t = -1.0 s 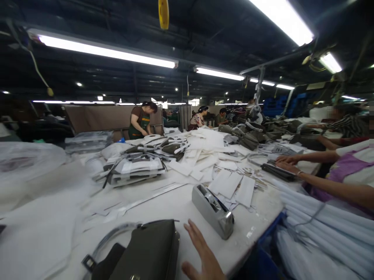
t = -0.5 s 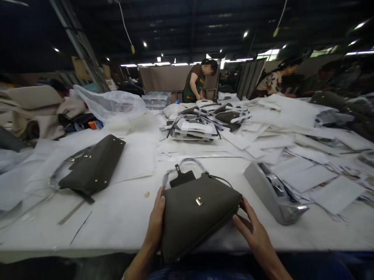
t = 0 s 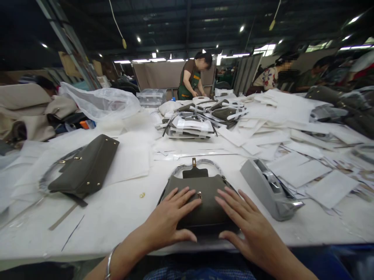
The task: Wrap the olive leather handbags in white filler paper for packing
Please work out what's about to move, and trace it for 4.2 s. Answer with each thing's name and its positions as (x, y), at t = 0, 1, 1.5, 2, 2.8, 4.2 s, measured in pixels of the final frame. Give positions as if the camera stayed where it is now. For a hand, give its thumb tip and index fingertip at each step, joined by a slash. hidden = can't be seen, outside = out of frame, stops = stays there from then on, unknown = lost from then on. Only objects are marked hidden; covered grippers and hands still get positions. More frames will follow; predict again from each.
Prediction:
thin white filler paper sheet: (130, 158) (130, 158) (128, 159) (149, 172) (187, 207) (198, 206)
left hand: (195, 236)/(200, 199) (201, 242)/(206, 216) unknown
right hand: (224, 228)/(216, 199) (169, 184)/(167, 183) (140, 172)/(133, 169) (159, 150)/(149, 149) (197, 217)/(197, 197) (206, 215)/(195, 200)

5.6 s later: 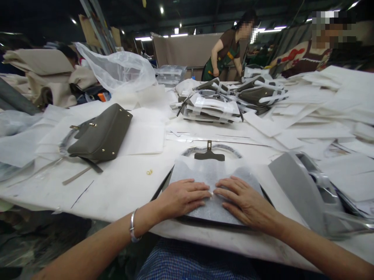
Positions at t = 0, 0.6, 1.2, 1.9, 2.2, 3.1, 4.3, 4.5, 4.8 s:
thin white filler paper sheet: (213, 191) (213, 191) (213, 193) (213, 184) (213, 181) (212, 190) (221, 197) (219, 198) (216, 202)

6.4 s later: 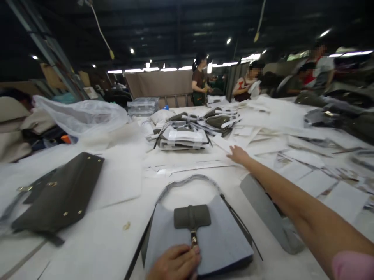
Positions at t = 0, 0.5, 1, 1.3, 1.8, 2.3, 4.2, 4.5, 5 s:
thin white filler paper sheet: (202, 240) (202, 240) (202, 240) (202, 240) (202, 240) (202, 240) (190, 230) (187, 238) (189, 242)
rectangular white foam pad: (226, 145) (232, 130) (197, 216) (197, 220) (191, 218) (198, 234) (188, 220) (192, 221) (193, 223)
white foam tube: hidden hidden hidden hidden hidden hidden outside outside (201, 277)
left hand: (194, 268)/(204, 254) (193, 271)/(202, 254) (194, 277)/(203, 260) outside/(203, 261) outside/(202, 260) outside/(200, 269) (191, 248)/(209, 232) (196, 255)/(207, 230) (201, 262)/(205, 229)
right hand: (223, 148)/(225, 145) (241, 142)/(242, 137) (213, 229)/(198, 215) (206, 234)/(192, 220) (204, 244)/(188, 231) (212, 254)/(190, 250) outside outside (223, 274)/(209, 270)

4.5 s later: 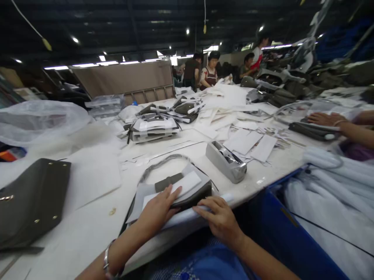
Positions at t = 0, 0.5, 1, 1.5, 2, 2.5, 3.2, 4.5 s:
olive leather handbag: (172, 196) (172, 197) (171, 195) (171, 195) (171, 200) (166, 206) (169, 197) (169, 197)
thin white filler paper sheet: (167, 198) (168, 199) (172, 198) (172, 198) (169, 203) (161, 206) (163, 200) (163, 200)
rectangular white foam pad: (173, 191) (173, 192) (172, 193) (174, 195) (173, 196) (168, 197) (163, 198) (165, 194)
white foam tube: (187, 215) (176, 212) (167, 214) (168, 225) (172, 225) (161, 235) (176, 211) (176, 211)
left hand: (174, 206)/(181, 187) (178, 207)/(179, 187) (173, 211)/(182, 192) (186, 207)/(187, 194) (180, 208)/(190, 195) (182, 210)/(186, 195) (174, 208)/(182, 196) (176, 206)/(183, 193)
right hand: (209, 211)/(194, 208) (192, 207)/(181, 205) (198, 201)/(188, 191) (199, 198)/(188, 196) (207, 193)/(207, 184) (201, 187)/(202, 182) (257, 155)/(255, 154) (259, 180)/(253, 175)

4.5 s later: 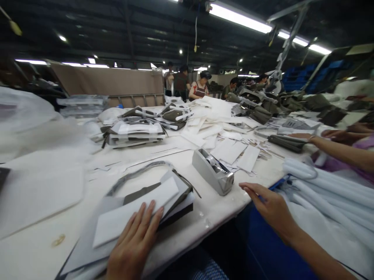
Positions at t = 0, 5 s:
left hand: (151, 227)/(161, 210) outside

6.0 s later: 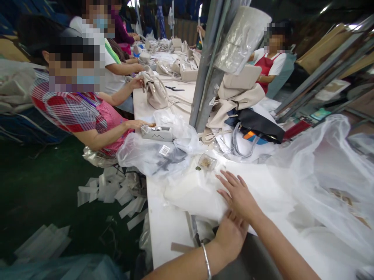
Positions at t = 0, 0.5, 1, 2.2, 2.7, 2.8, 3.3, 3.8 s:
large white wrapping sheet: (213, 196) (225, 202) (216, 201) (216, 201) (216, 201) (216, 201) (218, 194) (231, 224)
small clear tape roll: (207, 163) (216, 166) (209, 159) (203, 159) stops
crumpled white paper scrap: (229, 161) (229, 161) (229, 161) (233, 163) (254, 125) (256, 111) (136, 199) (172, 240)
right hand: (222, 192)/(218, 182) (226, 194)/(223, 186) (226, 193)/(222, 185) (226, 192)/(223, 184) (226, 194)/(223, 186) (227, 195)/(224, 187) (205, 178)/(207, 181) (225, 207)/(222, 203)

